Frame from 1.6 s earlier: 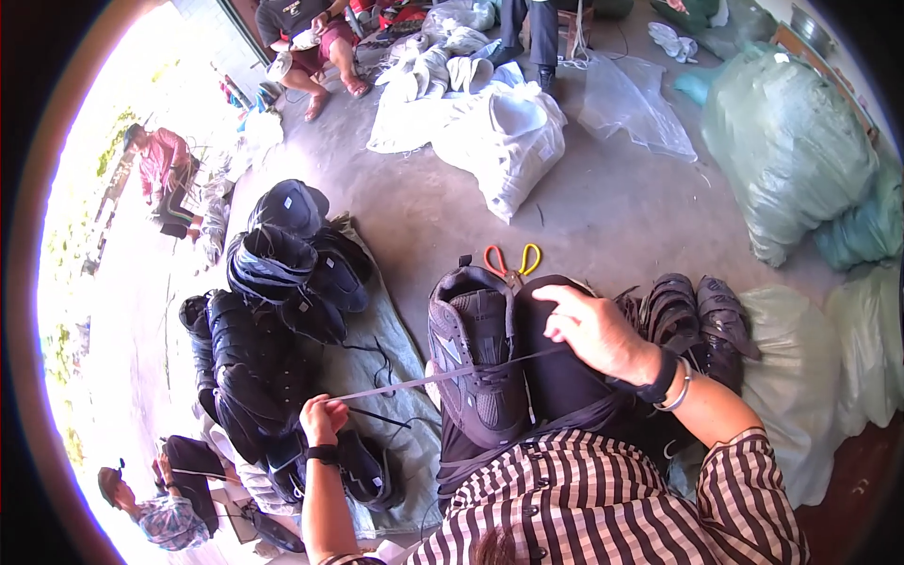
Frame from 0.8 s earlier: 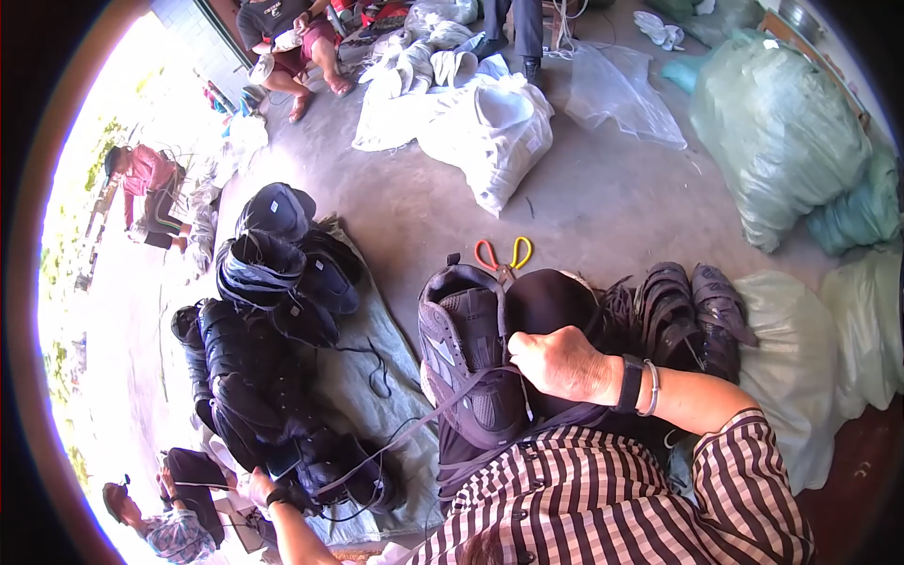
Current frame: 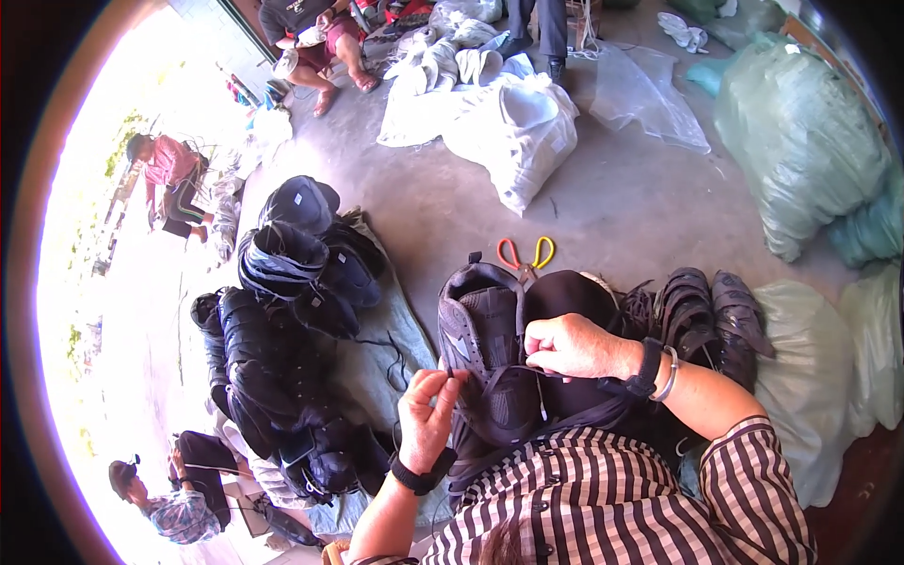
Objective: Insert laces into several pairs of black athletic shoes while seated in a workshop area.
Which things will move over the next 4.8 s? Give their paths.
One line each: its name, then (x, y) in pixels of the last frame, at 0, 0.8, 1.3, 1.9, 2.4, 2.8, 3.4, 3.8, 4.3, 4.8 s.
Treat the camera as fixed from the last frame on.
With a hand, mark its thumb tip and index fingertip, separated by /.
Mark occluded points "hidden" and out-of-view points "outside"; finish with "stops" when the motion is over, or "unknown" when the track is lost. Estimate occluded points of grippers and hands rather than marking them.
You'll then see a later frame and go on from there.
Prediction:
black athletic shoe: (489, 353) (487, 351) (491, 349) (494, 347) (501, 350) (505, 354) (499, 349) (488, 300) (486, 303) (485, 354)
black shoelace: (497, 371) (496, 369) (507, 371) (508, 361) (508, 341) (511, 345) (519, 312) (498, 333) (519, 334) (494, 355)
left hand: (453, 380)/(460, 378) (468, 365)/(468, 375) (474, 357)/(464, 356) (480, 360)/(472, 356) (481, 360)/(483, 342) (497, 348)/(490, 343) (483, 307)/(490, 308) (492, 308)/(503, 307) (494, 392)/(474, 360) (545, 557)/outside
right hand: (531, 361)/(538, 357) (529, 361)/(537, 358) (528, 361)/(533, 357) (530, 358)/(534, 351) (531, 347)/(522, 344) (532, 345)/(531, 339) (520, 263)/(515, 275) (496, 347)/(493, 354) (528, 316)/(536, 319) (526, 319)/(532, 326)

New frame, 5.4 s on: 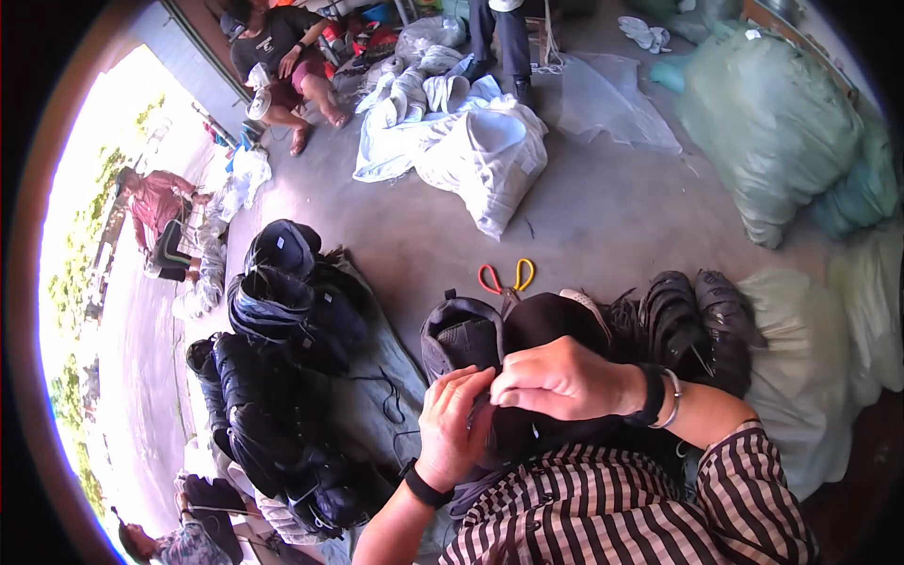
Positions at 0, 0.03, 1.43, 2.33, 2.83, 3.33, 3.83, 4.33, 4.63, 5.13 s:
black athletic shoe: (473, 360) (473, 362) (473, 380) stops
black shoelace: (487, 395) (493, 394) (476, 407) (477, 383) (476, 390) (491, 382) (481, 390) (483, 391) (480, 390) (471, 387)
left hand: (479, 402)/(480, 367) (479, 403)/(483, 372) (505, 445)/(507, 438) (347, 358)/(373, 358) (428, 411)/(427, 404) (477, 399)/(455, 399) (452, 404)/(437, 402) (440, 406)/(431, 406) (375, 383)/(375, 391) (262, 382)/(268, 374)
right hand: (508, 403)/(506, 397) (513, 402)/(512, 397) (509, 377)/(489, 377) (642, 274)/(615, 263) (638, 269)/(626, 264) (532, 363)/(529, 355) (590, 308)/(588, 302) (552, 403)/(552, 396) (545, 407)/(539, 404) (523, 380)/(518, 366)

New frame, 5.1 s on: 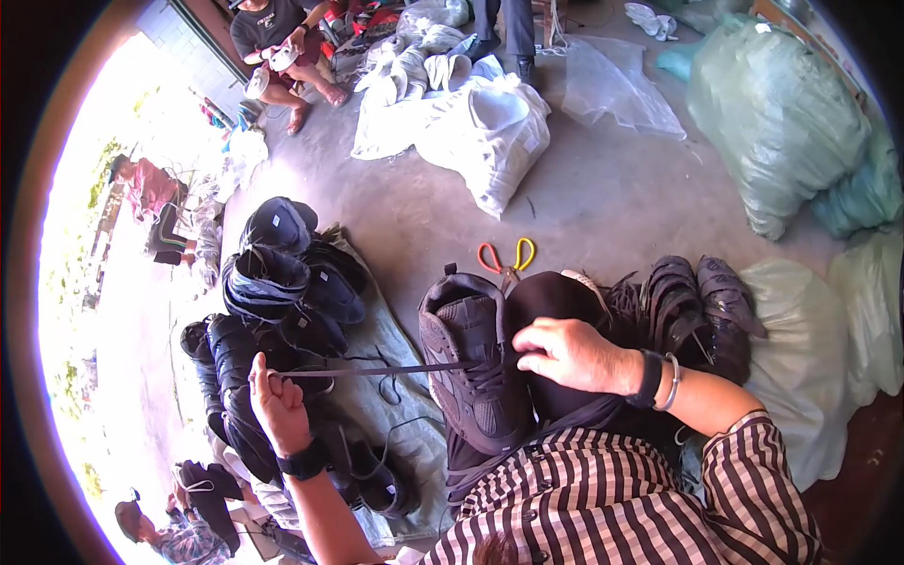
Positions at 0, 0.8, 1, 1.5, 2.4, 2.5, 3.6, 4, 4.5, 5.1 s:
black shoelace: (469, 367) (484, 374) (484, 376) (484, 375) (482, 370) (481, 369) (497, 353) (492, 332) (487, 358) (493, 371)
left hand: (255, 363)/(261, 354) (434, 369)/(445, 374) (449, 385)/(458, 397) (453, 382)/(457, 392) (453, 360)/(455, 341) (452, 367)/(456, 348) (483, 351)/(475, 345) (473, 319)/(474, 312) (461, 349)/(462, 341) (451, 354)/(456, 350)
right hand: (524, 361)/(519, 346) (522, 341)/(525, 336) (521, 348)/(529, 346) (511, 359)/(519, 355) (515, 345)/(513, 339) (515, 348)/(514, 344) (521, 343)/(522, 336) (504, 295)/(501, 299) (520, 311)/(510, 310) (517, 317)/(510, 321)

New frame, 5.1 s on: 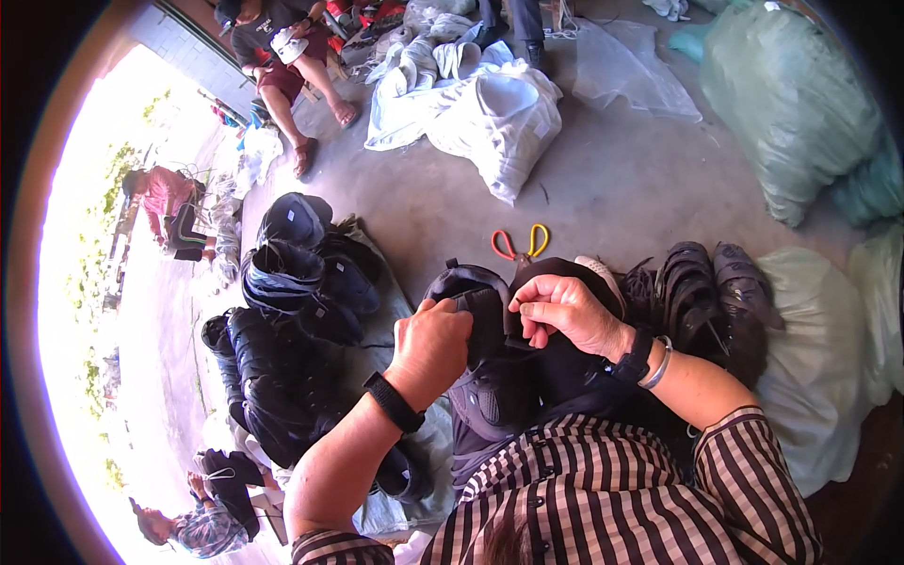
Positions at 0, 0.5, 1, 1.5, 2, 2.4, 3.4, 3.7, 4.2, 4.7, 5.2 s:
black athletic shoe: (487, 353) (487, 355) (486, 341) (488, 348) (473, 332) (467, 332) (488, 349) (485, 352) (489, 349) (494, 354) (479, 350)
black shoelace: (497, 360) (500, 355) (513, 346) (508, 330) (500, 336) (488, 346) stops
left hand: (458, 343)/(462, 340) (467, 349)/(471, 336) (486, 349)/(486, 345) (504, 349)/(493, 338) (528, 379)/(526, 374) (567, 391)/(568, 368) (469, 336)/(465, 338) (472, 336)/(466, 335) (467, 335)/(462, 335) (481, 345)/(471, 340) (468, 368)/(460, 371)
right hand: (521, 307)/(515, 311) (523, 306)/(516, 310) (527, 296)/(519, 300) (512, 290)/(507, 288) (491, 314)/(491, 311) (501, 325)/(498, 320) (502, 330)/(503, 329) (503, 327)/(504, 324) (506, 324)/(503, 322) (498, 331)/(497, 331) (522, 323)/(534, 322)

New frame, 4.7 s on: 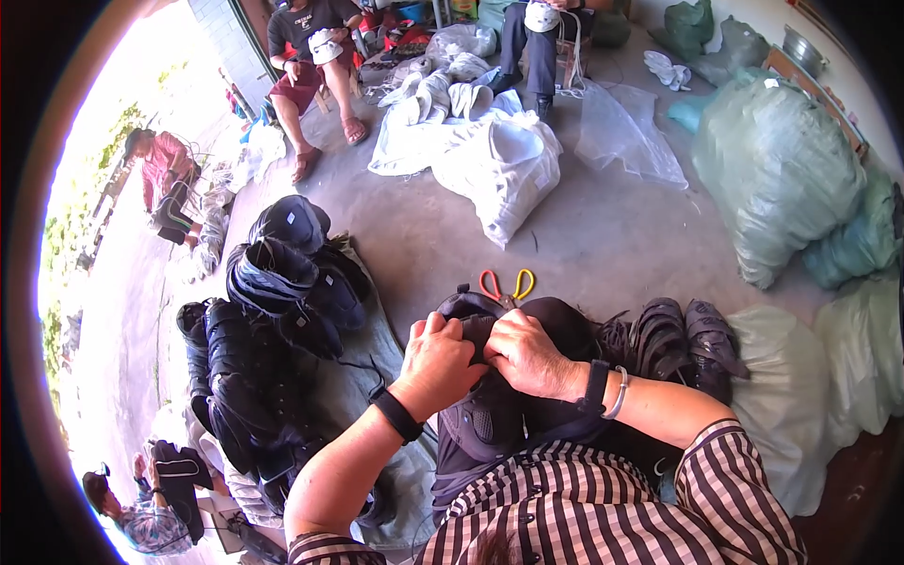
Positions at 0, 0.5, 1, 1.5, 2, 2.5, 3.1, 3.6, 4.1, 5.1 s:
left hand: (475, 368)/(465, 363) (466, 386)/(458, 388) (376, 377)/(398, 377) (208, 417)/(210, 403) (374, 394)/(373, 384) (462, 394)/(453, 386) (456, 359)/(458, 352) (451, 397)/(432, 381) (436, 384)/(431, 389) (443, 375)/(442, 388)
right hand: (493, 356)/(492, 356) (520, 348)/(530, 349) (524, 380)/(527, 377) (640, 281)/(644, 311) (637, 298)/(627, 304) (523, 366)/(516, 357) (519, 367)/(514, 361) (577, 337)/(579, 326) (512, 379)/(511, 375) (523, 372)/(520, 373)

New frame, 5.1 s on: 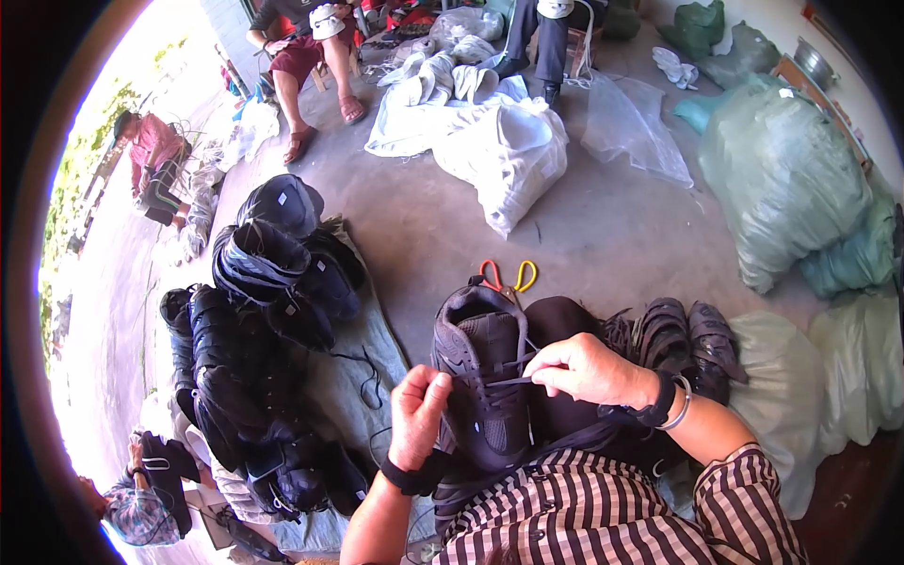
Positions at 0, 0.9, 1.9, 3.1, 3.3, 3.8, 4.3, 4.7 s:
left hand: (448, 377)/(447, 392) (460, 397)/(444, 389) (448, 373)/(447, 370) (451, 386)/(442, 386) (411, 377)/(412, 355) (451, 381)/(456, 378) (444, 387)/(446, 395) (454, 385)/(455, 393)
right hand: (536, 377)/(533, 377) (521, 380)/(521, 376) (524, 374)/(527, 370) (590, 362)/(589, 369) (642, 340)/(632, 339) (535, 348)/(529, 344) (520, 359)/(528, 357) (519, 358)/(522, 358)

